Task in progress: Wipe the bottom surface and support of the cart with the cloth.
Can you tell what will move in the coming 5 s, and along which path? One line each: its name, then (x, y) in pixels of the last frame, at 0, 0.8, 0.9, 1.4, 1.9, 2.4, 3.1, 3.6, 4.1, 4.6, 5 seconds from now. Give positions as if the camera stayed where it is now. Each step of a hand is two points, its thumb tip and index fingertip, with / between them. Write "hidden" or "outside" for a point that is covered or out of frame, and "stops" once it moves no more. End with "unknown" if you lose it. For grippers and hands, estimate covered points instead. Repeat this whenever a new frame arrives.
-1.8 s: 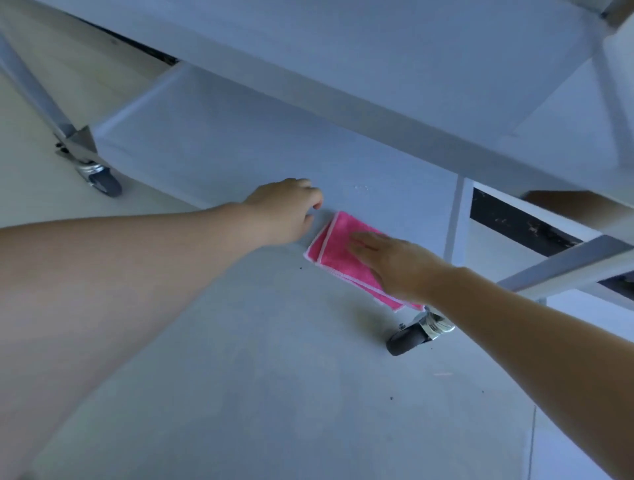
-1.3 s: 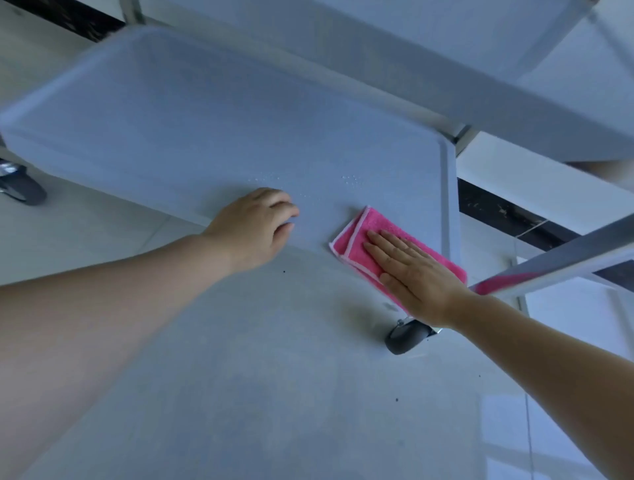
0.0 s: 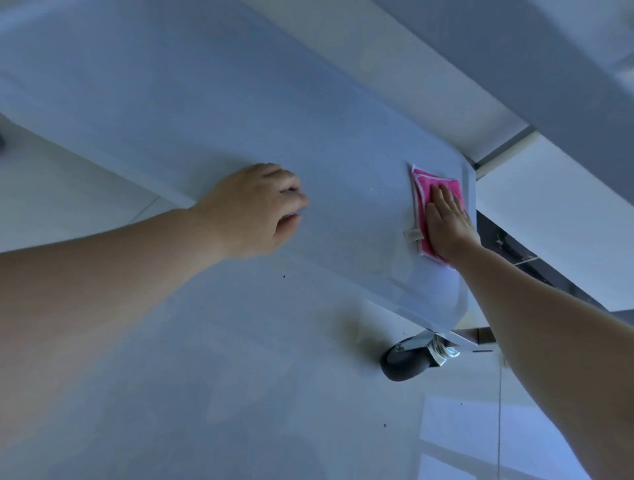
pink cloth with white trim: (437, 213) (379, 254) (380, 254) (440, 191) (446, 164) (372, 200) (335, 230) (330, 200) (380, 140) (360, 128) (273, 170)
left hand: (298, 211)/(297, 206) (289, 210)/(294, 206) (289, 211)/(295, 206) (290, 210)/(297, 207) (291, 207)/(301, 205) (290, 209)/(305, 184) (194, 148)/(203, 139) (196, 154)/(212, 144) (193, 154)/(214, 145) (192, 153)/(213, 145) (190, 145)/(201, 121)
right hand: (431, 203)/(435, 185) (377, 252)/(365, 217) (378, 248)/(367, 214) (430, 192)/(434, 171) (435, 174)/(441, 152) (363, 195)/(359, 166) (324, 230)/(317, 193) (324, 194)/(317, 159) (370, 140)/(374, 120) (350, 134)/(349, 110) (261, 163)/(254, 130)

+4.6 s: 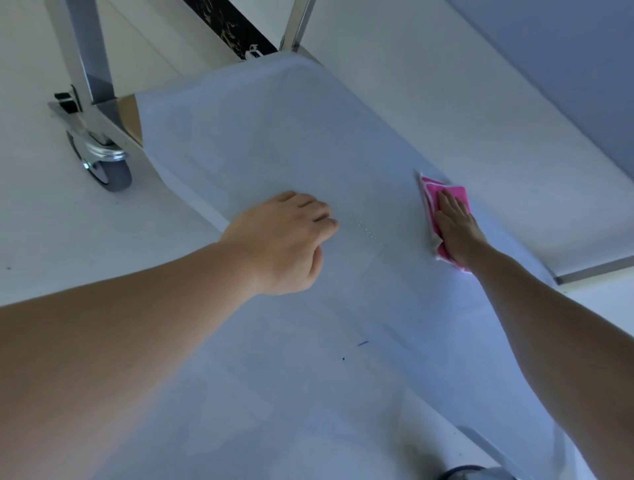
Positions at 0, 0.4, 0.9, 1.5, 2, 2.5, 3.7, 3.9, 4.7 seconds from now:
pink cloth with white trim: (446, 222) (377, 262) (357, 283) (347, 251) (401, 189) (408, 168) (283, 199) (304, 168) (330, 107)
left hand: (315, 238)/(326, 227) (318, 233)/(323, 205) (267, 200)/(270, 187) (225, 178)/(237, 171) (226, 180)/(233, 175) (226, 179)/(232, 177) (154, 172)/(181, 156) (156, 165)/(183, 154) (169, 167)/(181, 150)
right hand: (435, 226)/(436, 202) (369, 254)/(365, 219) (352, 277)/(344, 235) (341, 246)/(331, 207) (393, 183)/(396, 163) (393, 176)/(400, 149) (272, 192)/(267, 153) (293, 159)/(290, 126) (316, 119)/(319, 86)

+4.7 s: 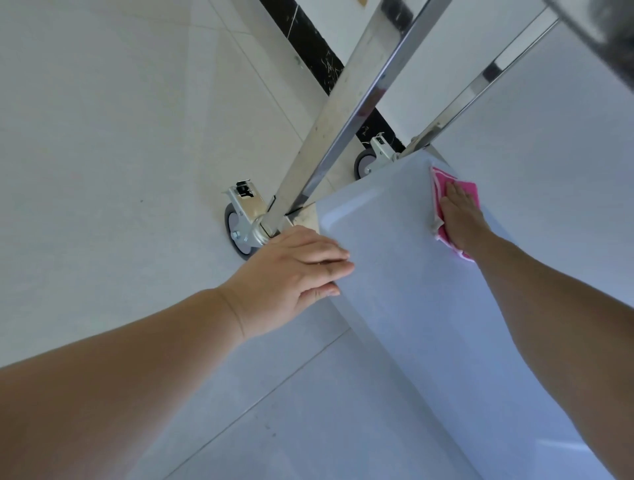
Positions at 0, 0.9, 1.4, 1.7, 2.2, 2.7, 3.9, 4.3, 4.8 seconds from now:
pink cloth with white trim: (455, 210) (402, 256) (431, 189) (429, 185) (392, 240) (350, 294) (371, 314) (423, 378) outside
left hand: (336, 281)/(347, 264) (325, 279)/(338, 265) (328, 281)/(335, 260) (327, 282)/(333, 262) (282, 295)/(314, 281) (185, 346)/(236, 335) (240, 414)/(276, 406) outside outside
right hand: (437, 218)/(445, 187) (389, 252)/(391, 213) (416, 182)/(418, 165) (412, 174)/(412, 165) (373, 247)/(378, 204) (324, 295)/(318, 243) (344, 350)/(323, 297) (405, 422)/(377, 364) outside/(460, 471)

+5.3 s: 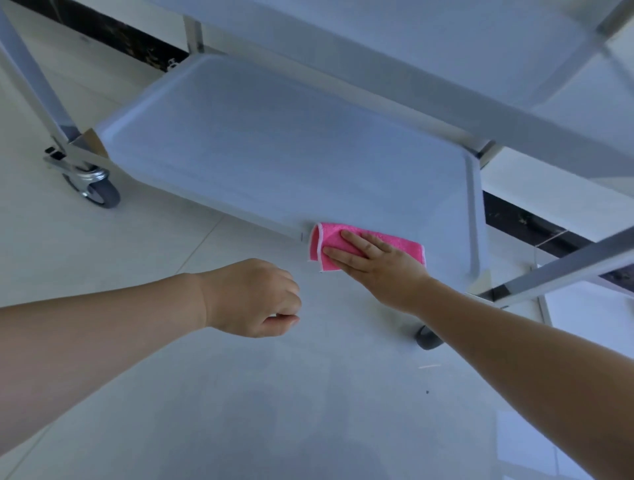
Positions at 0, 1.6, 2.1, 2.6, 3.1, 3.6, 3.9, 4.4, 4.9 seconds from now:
pink cloth with white trim: (367, 249) hidden hidden (509, 287) (350, 258) (223, 237) (99, 162) outside outside

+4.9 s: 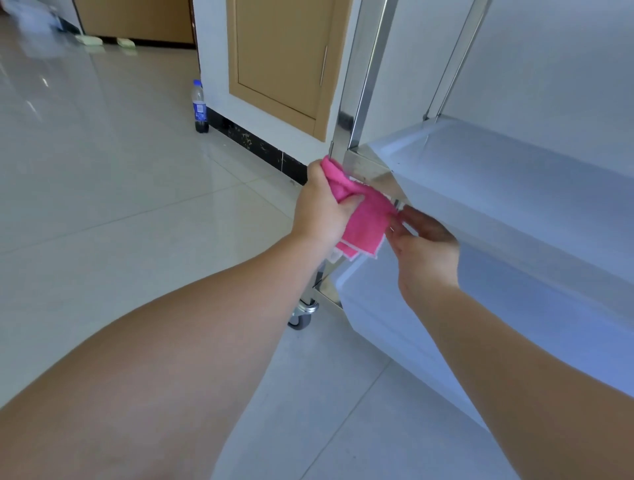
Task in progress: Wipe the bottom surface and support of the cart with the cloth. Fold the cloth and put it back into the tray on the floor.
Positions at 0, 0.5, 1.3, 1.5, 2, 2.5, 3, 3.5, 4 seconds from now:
pink cloth with white trim: (359, 211) (351, 211) (328, 267) (343, 251) hidden hidden hidden hidden hidden
left hand: (364, 191)/(335, 168) (349, 195)/(333, 184) (316, 263)/(313, 246) (341, 250)/(349, 243) unknown
right hand: (388, 228)/(394, 212) (399, 313)/(375, 297) (408, 337)/(384, 334) (421, 320)/(395, 278) unknown

